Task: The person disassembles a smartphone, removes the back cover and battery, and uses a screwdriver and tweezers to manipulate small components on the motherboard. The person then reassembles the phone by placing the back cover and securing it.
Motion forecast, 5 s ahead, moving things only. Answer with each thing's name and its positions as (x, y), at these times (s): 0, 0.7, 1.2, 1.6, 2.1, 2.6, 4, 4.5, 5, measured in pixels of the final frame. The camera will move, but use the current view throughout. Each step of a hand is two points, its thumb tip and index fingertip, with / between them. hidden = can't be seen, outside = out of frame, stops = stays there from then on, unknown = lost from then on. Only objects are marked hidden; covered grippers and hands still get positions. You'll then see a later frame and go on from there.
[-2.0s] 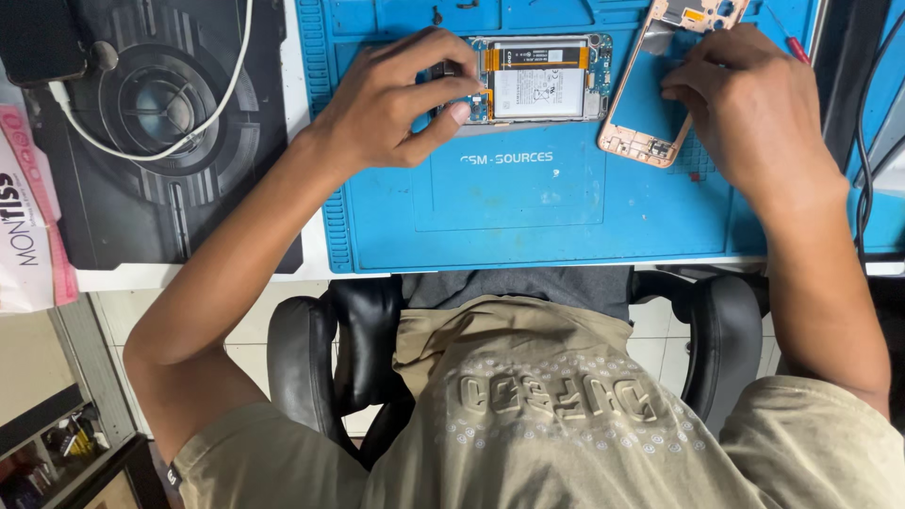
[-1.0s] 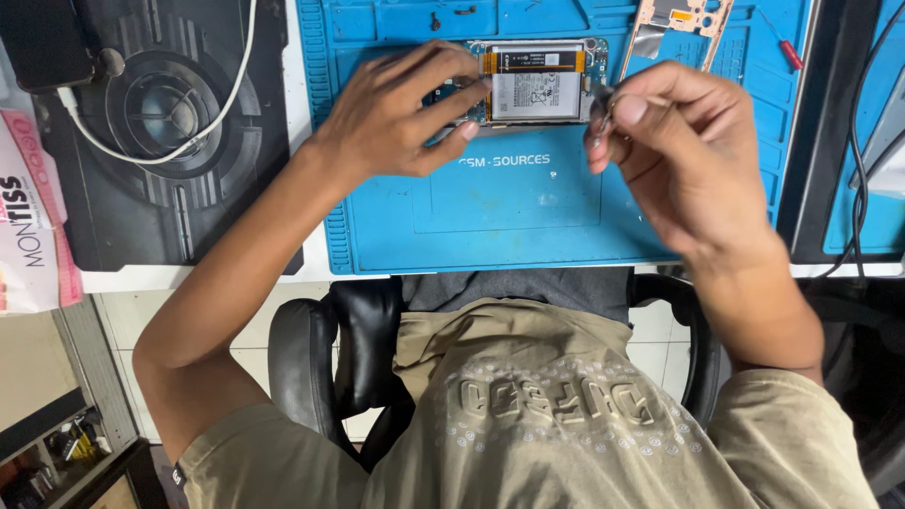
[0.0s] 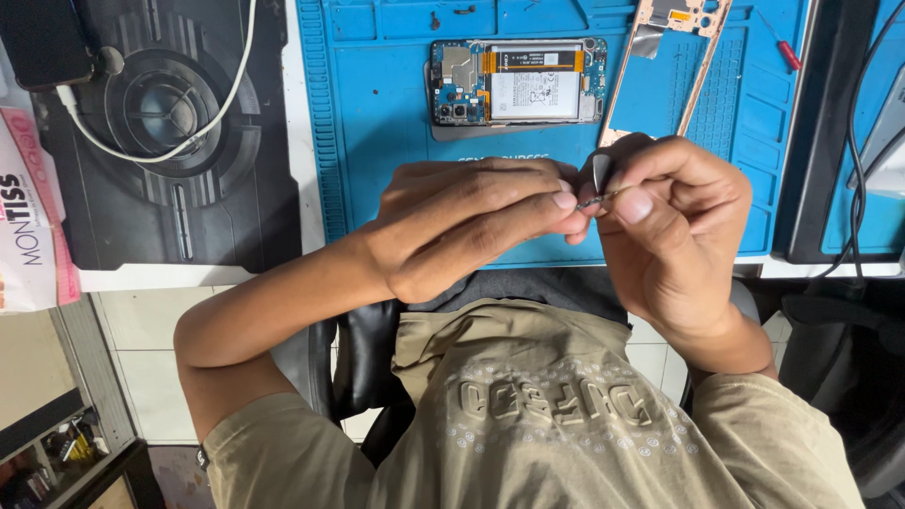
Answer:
opened Samsung smartphone: (518, 82) (518, 82) (514, 81) (518, 81) (518, 79) (516, 80) (591, 110) (582, 99) (589, 100)
gray pry pick: (601, 171) hidden hidden hidden hidden (548, 148) hidden hidden hidden
small button flex cable: (600, 199) (383, 79) hidden hidden hidden hidden hidden hidden hidden
left hand: (561, 229)/(571, 196) (376, 78)/(368, 74) (473, 140)/(471, 104) (474, 140)/(471, 103) (474, 138)/(473, 107) (461, 131)/(491, 39) (604, 119)/outside (610, 129)/outside (602, 133)/outside
right hand: (630, 195)/(617, 203) (551, 176)/(565, 162) (539, 170)/(537, 145) (548, 173)/(527, 150) (549, 179)/(543, 153) (521, 139)/(510, 22) (654, 153)/(591, 131) (640, 163)/(586, 134) (638, 178)/(586, 134)

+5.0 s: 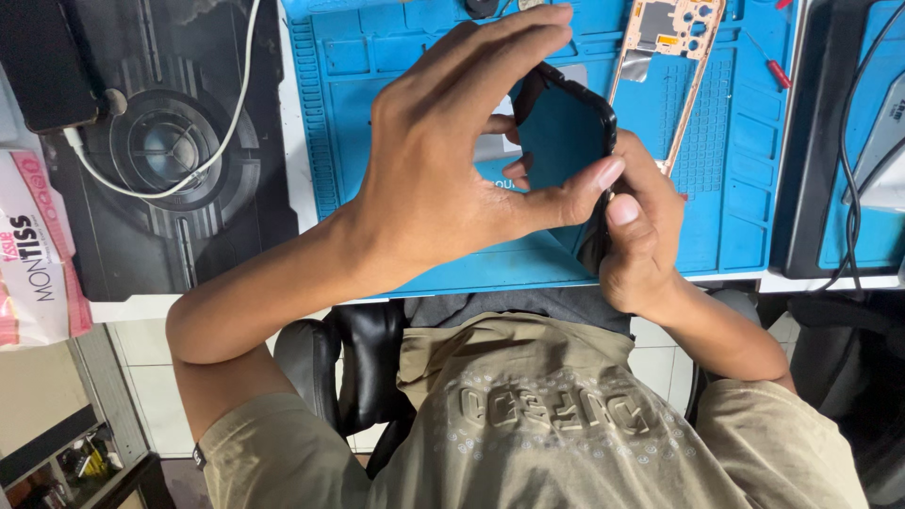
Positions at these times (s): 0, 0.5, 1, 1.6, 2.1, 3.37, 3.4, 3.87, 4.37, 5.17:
opened Samsung smartphone: (568, 156) (574, 156) (572, 156) (572, 157) (573, 158) (582, 149) (581, 149) (592, 148) (539, 104) (510, 115)
left hand: (591, 163)/(552, 35) (590, 168)/(556, 47) (587, 168)/(555, 49) (585, 172)/(553, 49) (582, 173)/(556, 50) (576, 70)/(544, 75) (572, 68)/(543, 75) (589, 146)/(541, 62) (407, 61)/(390, 41) (397, 124)/(384, 121)
right hand: (629, 204)/(579, 156) (623, 207)/(579, 134) (626, 209)/(583, 138) (625, 206)/(577, 146) (624, 207)/(574, 164) (680, 124)/(536, 139) (678, 123)/(537, 141) (679, 114)/(546, 127) (556, 132)/(530, 77) (501, 155)/(478, 71)

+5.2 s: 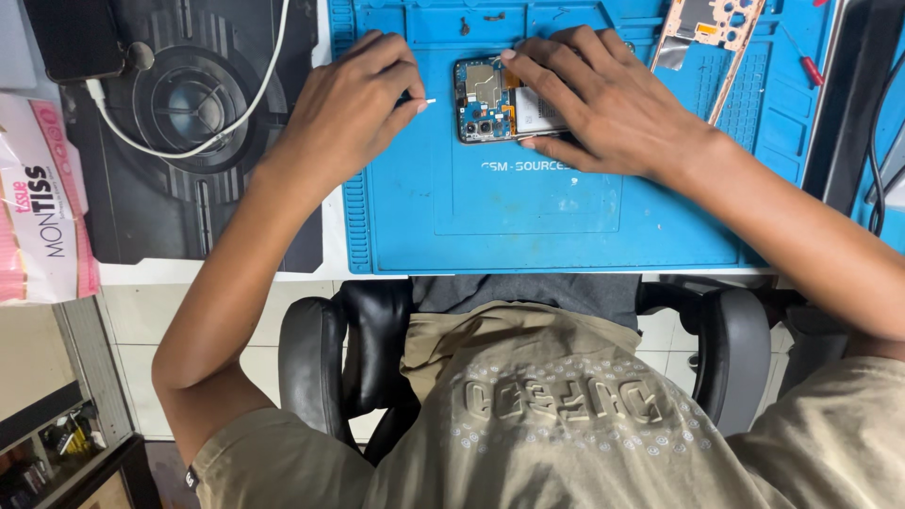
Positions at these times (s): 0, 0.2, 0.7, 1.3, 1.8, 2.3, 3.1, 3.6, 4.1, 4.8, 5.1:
opened Samsung smartphone: (540, 98) (541, 97) (541, 98) (541, 99) (542, 98) (558, 87) stops
small button flex cable: (427, 102) (444, 92) (453, 80) (455, 80) (499, 87) (637, 135) (699, 194) (705, 204) stops
left hand: (421, 103)/(409, 99) (436, 98)/(422, 88) (443, 88)/(431, 81) (452, 86)/(445, 69) (494, 95)/(496, 71) (618, 154)/(619, 116) (638, 208)/(671, 22) (642, 210)/(670, 35) (643, 209)/(671, 44) (649, 214)/(681, 54) (658, 217)/(699, 44)
right hand: (523, 141)/(509, 53) (528, 143)/(513, 54) (527, 151)/(515, 49) (534, 164)/(529, 36) (535, 161)/(528, 37) (663, 120)/(681, 106) (689, 186)/(714, 172) (693, 197)/(710, 182) (692, 208)/(709, 197) stops

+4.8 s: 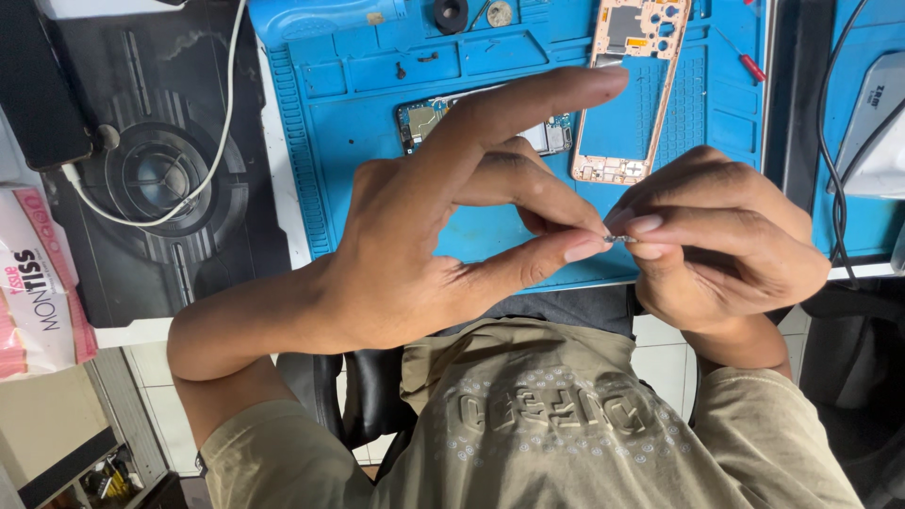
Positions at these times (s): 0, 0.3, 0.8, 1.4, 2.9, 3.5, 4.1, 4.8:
small button flex cable: (618, 238) (616, 238) (594, 232) (608, 206) (616, 208) (601, 185) (597, 192) (609, 181)
left hand: (575, 245)/(561, 102) (578, 249)/(568, 97) (600, 250)/(608, 167) (593, 214)/(605, 191) (599, 222)/(608, 201) (594, 209)/(588, 200) (589, 182)/(592, 187) (595, 197)/(592, 187)
right hand: (625, 227)/(639, 213) (624, 229)/(641, 216) (610, 232)/(632, 214) (619, 196)/(636, 181) (623, 203)/(644, 190) (618, 188)/(618, 192) (620, 180)/(620, 189) (629, 181)/(636, 181)

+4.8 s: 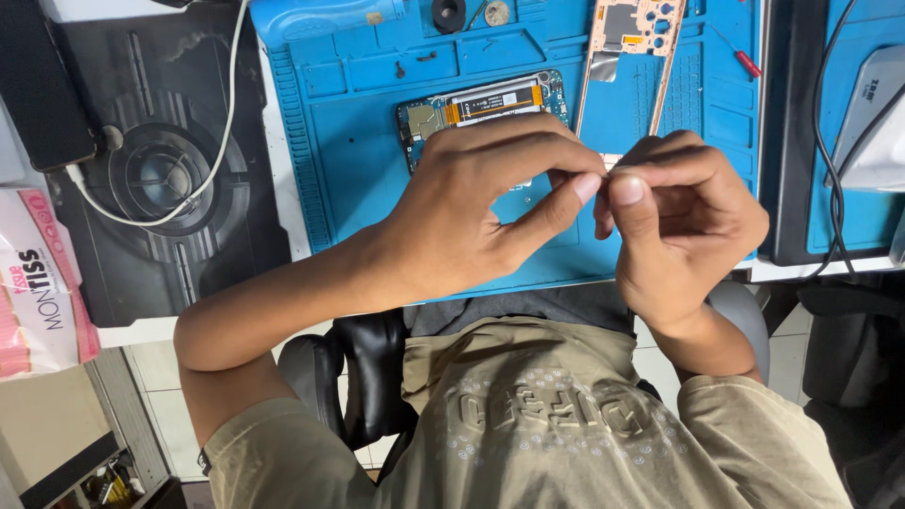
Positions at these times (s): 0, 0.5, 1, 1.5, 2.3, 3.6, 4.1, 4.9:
small button flex cable: (607, 175) (606, 173) (600, 176) (612, 161) (604, 173) (585, 173) (598, 168) (601, 166)
left hand: (593, 190)/(590, 181) (592, 186)/(587, 172) (588, 175)/(587, 187) (596, 183)/(588, 164) (597, 194)/(587, 179) (584, 151)/(582, 168) (595, 177)/(590, 164) (594, 172)/(587, 170)
right hand: (626, 175)/(634, 176) (625, 175)/(627, 186) (630, 171)/(629, 172) (636, 158)/(636, 169) (617, 172)/(619, 184) (604, 153)/(618, 159) (626, 143)/(638, 149) (608, 153)/(622, 157)

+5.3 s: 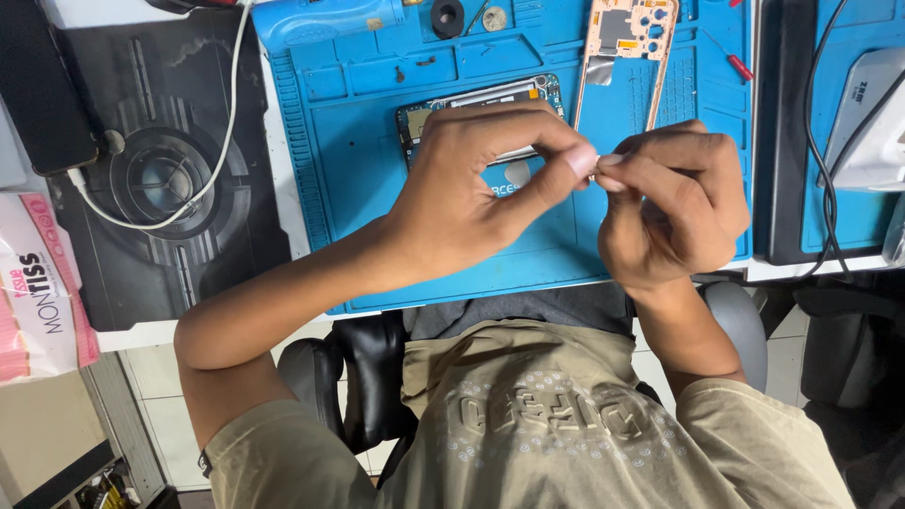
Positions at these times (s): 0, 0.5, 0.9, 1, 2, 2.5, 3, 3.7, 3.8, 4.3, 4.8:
small button flex cable: (594, 171) (606, 159) (599, 164) (594, 162) (576, 173) (552, 201) (567, 221) (537, 194) (532, 190) (510, 170) (511, 170)
left hand: (590, 160)/(583, 167) (586, 156)/(594, 154) (563, 177)/(603, 164) (563, 176)/(589, 172) (569, 186)/(564, 175) (542, 202)/(536, 195) (556, 224)/(549, 218) (541, 194)/(532, 190) (530, 186)/(522, 183) (503, 175)/(496, 178) (503, 175)/(496, 175)
right hand: (606, 150)/(616, 156) (627, 148)/(640, 146) (610, 161)/(617, 154) (609, 161)/(615, 154) (585, 168)/(594, 164) (570, 207)/(570, 194) (580, 232)/(574, 209) outside outside outside outside

